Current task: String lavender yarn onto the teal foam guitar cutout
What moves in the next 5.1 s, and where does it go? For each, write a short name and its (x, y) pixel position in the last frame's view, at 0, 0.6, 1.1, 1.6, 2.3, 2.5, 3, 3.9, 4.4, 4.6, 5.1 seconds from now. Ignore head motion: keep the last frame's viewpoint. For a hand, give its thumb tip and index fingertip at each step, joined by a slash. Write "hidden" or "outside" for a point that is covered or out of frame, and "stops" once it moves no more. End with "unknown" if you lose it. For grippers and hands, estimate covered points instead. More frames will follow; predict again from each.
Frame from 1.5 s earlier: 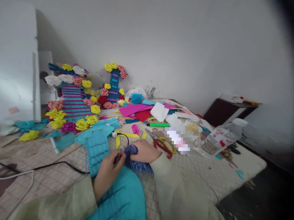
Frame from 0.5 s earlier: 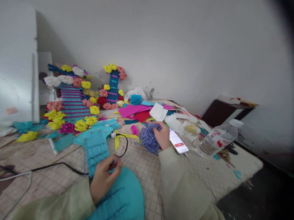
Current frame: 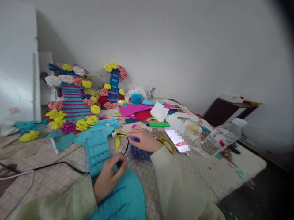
lavender yarn bundle: (139, 150) (141, 142) (145, 146) (145, 156) (143, 136) (147, 135) (140, 139) (131, 145) (133, 143) (136, 142) (137, 161)
left hand: (126, 161)/(124, 168) (121, 162)/(114, 173) (119, 161)/(113, 172) (123, 162)/(116, 172) (119, 164)/(112, 174) (119, 166)/(110, 177) (129, 165)/(132, 170) (130, 161)/(126, 171) (129, 160)/(125, 171) (126, 158)/(124, 171) (129, 162)/(125, 174)
right hand: (131, 141)/(126, 139) (146, 130)/(143, 129) (156, 137)/(149, 134) (144, 156)/(141, 151) (152, 129)/(151, 123) (156, 126)/(154, 121) (150, 129)/(146, 125) (140, 140)/(135, 134) (143, 137)/(139, 132) (145, 135)/(141, 129) (133, 162)/(124, 155)

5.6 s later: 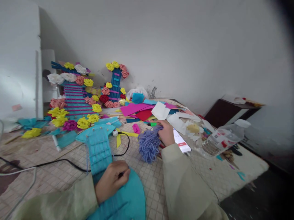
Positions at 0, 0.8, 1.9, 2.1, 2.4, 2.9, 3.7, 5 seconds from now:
lavender yarn bundle: (149, 144) (140, 160) (151, 153) (151, 162) (151, 168) (147, 153) (144, 158) hidden
left hand: (129, 168)/(120, 177) (131, 164)/(123, 175) (127, 160)/(121, 173) (129, 160)/(126, 171) (127, 160)/(127, 173) (128, 158)/(128, 170) (128, 157)/(128, 167) (129, 160)/(127, 171)
right hand: (159, 130)/(152, 123) (133, 157)/(128, 146) (157, 149)/(149, 134) (153, 143)/(144, 133) (145, 168)/(138, 158) (154, 143)/(148, 133) (141, 149)/(134, 147) unknown

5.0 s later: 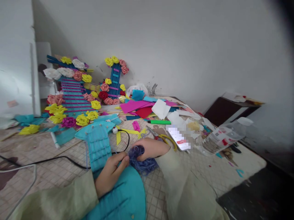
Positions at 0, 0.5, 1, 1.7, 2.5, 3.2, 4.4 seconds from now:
lavender yarn bundle: hidden (141, 141) (145, 138) (133, 146) (145, 140) (131, 154) (133, 153)
left hand: (129, 157)/(126, 168) (125, 154)/(123, 166) (121, 153)/(117, 166) (129, 154)/(127, 158) (126, 154)/(122, 166) (128, 154)/(125, 150) (120, 148)/(121, 154)

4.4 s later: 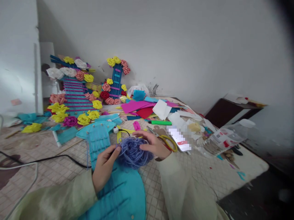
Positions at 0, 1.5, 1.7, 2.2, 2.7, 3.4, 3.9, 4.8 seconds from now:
lavender yarn bundle: (134, 153) (143, 144) (143, 143) (145, 143) (147, 155) (148, 139) (149, 139) (138, 142)
left hand: (121, 148)/(122, 153) (125, 156)/(124, 163) (123, 152)/(123, 159) (122, 150)/(122, 156) (125, 152)/(125, 159) (126, 162)/(120, 173) (124, 157)/(120, 167) (119, 149)/(119, 157)
right hand: (139, 146)/(133, 134) (139, 144)/(140, 126) (142, 140)/(140, 127) (148, 132)/(149, 132) (148, 141)/(144, 142) (153, 134)/(150, 129) (156, 131)/(155, 124) (143, 146)/(140, 134)

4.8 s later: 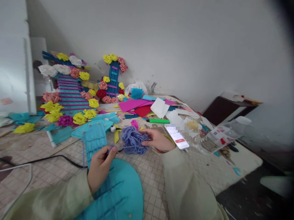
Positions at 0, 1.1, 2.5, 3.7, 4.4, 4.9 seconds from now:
lavender yarn bundle: (135, 141) (141, 137) (127, 143) (124, 139) (134, 132) (128, 145)
left hand: (116, 148)/(116, 156) (119, 154)/(116, 164) (121, 154)/(121, 162) (120, 150)/(118, 161) (120, 158)/(121, 167) (125, 158)/(123, 168)
right hand: (141, 144)/(137, 133) (152, 130)/(150, 126) (134, 139)/(132, 130) (140, 132)/(141, 126) (142, 134)/(140, 126) (135, 149)/(127, 138)

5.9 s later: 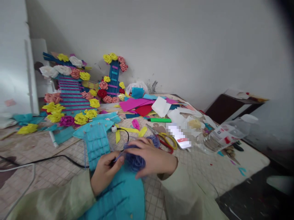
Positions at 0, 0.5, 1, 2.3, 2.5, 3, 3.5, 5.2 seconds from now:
lavender yarn bundle: (137, 156) (145, 140) (142, 151) (144, 140) (150, 148) (148, 148) (143, 182) (142, 132)
left hand: (122, 157)/(120, 167) (116, 157)/(114, 167) (121, 157)/(118, 169) (120, 160)/(118, 168) (119, 155)/(116, 165) (118, 152)/(114, 163) (120, 153)/(117, 163) (117, 155)/(114, 165)
right hand: (138, 171)/(125, 152) (152, 130)/(149, 126) (138, 148)/(127, 141) (153, 130)/(148, 125) (158, 137)/(149, 132) (155, 140)/(150, 131) (138, 172)/(129, 163) (149, 132)/(144, 122)

